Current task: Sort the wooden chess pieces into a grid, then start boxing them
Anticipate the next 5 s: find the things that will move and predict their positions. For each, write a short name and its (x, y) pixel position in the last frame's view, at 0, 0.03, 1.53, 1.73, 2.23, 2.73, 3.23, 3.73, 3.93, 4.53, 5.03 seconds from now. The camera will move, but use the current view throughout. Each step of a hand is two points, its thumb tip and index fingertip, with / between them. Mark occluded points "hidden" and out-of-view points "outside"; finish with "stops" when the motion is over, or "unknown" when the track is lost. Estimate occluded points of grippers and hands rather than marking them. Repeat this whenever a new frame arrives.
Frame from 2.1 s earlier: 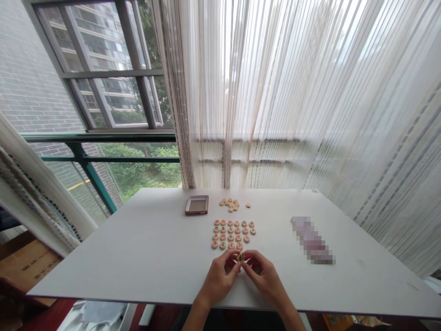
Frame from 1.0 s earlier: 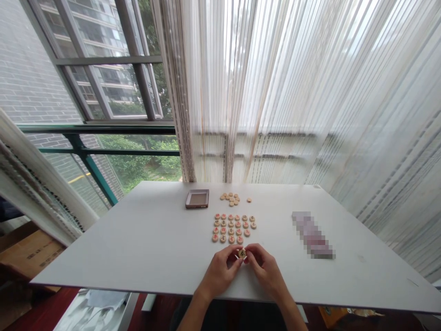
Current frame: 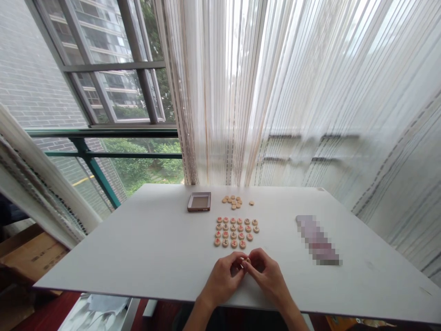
left hand: (246, 267)/(250, 256) (247, 267)/(250, 256) (245, 261)/(247, 249) (244, 261)/(247, 249) (246, 260)/(244, 256) (246, 261)/(244, 262) (245, 258)/(246, 261) (245, 261)/(246, 254) (245, 260)/(245, 254) (246, 265)/(248, 254) (246, 267)/(252, 256)
right hand: (245, 261)/(249, 262) (245, 261)/(249, 263) (248, 261)/(246, 254) (247, 261)/(246, 254) (246, 264)/(244, 258) (244, 269)/(242, 262) (244, 268)/(243, 261) (246, 263)/(244, 255) (247, 262)/(244, 253) (248, 260)/(247, 258) (246, 261)/(250, 265)

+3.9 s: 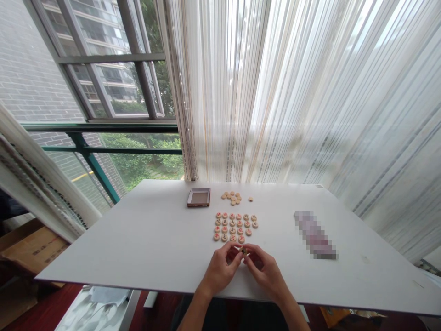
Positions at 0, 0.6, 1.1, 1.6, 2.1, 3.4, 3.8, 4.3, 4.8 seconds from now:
right hand: (246, 256)/(242, 247) (246, 253)/(245, 252) (244, 254)/(249, 258) (248, 252)/(247, 254) (246, 255)/(245, 248) (243, 261)/(242, 256) (242, 260)/(243, 255) (245, 256)/(243, 247) (245, 254)/(244, 252)

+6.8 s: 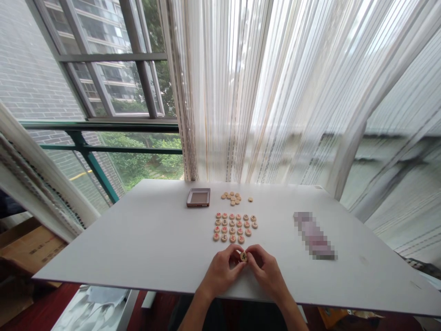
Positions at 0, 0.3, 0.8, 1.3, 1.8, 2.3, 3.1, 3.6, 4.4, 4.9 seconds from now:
round wooden chess piece with dark character: (243, 257) (242, 254) (243, 251) (243, 252) (241, 255) (242, 255) (257, 233) (256, 232) (258, 232) (260, 233)
left hand: (245, 263)/(245, 255) (244, 259)/(245, 250) (243, 257)/(246, 245) (244, 257)/(245, 249) (245, 257)/(243, 254) (242, 253)/(244, 253) (242, 254)/(245, 256) (242, 254)/(245, 257) (244, 254)/(246, 257) (234, 199)/(234, 198)
right hand: (247, 253)/(245, 256) (247, 253)/(245, 253) (246, 255)/(244, 250) (244, 257)/(243, 251) (243, 261)/(241, 255) (245, 256)/(244, 255) (257, 229)/(259, 233) (257, 228)/(260, 235) (259, 230)/(259, 232) (262, 228)/(259, 231)

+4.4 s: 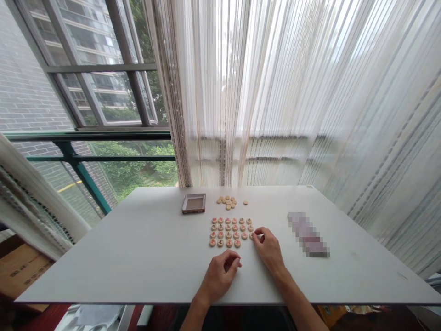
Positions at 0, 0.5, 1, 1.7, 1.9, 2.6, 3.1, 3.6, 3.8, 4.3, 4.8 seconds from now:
round wooden chess piece with dark character: (218, 201) (219, 201) (219, 201) (227, 224) (226, 246) (236, 258) (237, 259) (237, 254) stops
left hand: (240, 259)/(242, 261) (229, 203)/(229, 203) (222, 201)/(219, 197) (230, 228)/(233, 222) (227, 244)/(231, 239) (237, 258)/(240, 254) stops
right hand: (255, 233)/(255, 236) (257, 231)/(255, 234) (257, 229)/(255, 234) (254, 229)/(253, 231) (246, 241)/(244, 240) (237, 261)/(236, 260) (237, 264)/(235, 258) (240, 258)/(236, 252) (240, 259)/(234, 250) (239, 257)/(236, 255) (239, 258)/(236, 255)

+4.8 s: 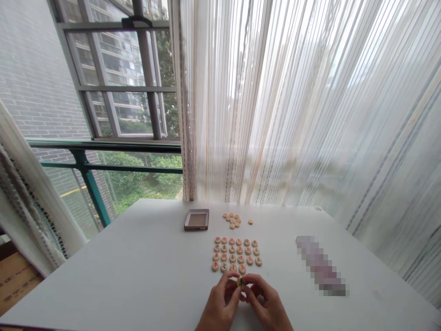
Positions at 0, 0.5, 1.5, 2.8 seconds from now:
round wooden chess piece with dark character: (241, 282) (242, 283) (242, 291) (242, 291)
left hand: (244, 288)/(244, 280) (244, 289)/(244, 281) (245, 288)/(244, 290) (247, 299)/(247, 291)
right hand: (246, 287)/(242, 283) (244, 288)/(241, 283) (243, 299)/(242, 296) (243, 290)/(245, 296)

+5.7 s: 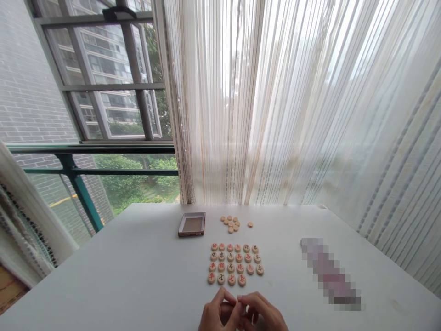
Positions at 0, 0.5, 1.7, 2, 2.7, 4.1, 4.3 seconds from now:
left hand: (241, 301)/(235, 308) (238, 299)/(235, 308) (244, 309)/(242, 301) (249, 318)/(245, 306) (249, 315)/(248, 304) (241, 300)/(241, 306) (238, 297)/(241, 302)

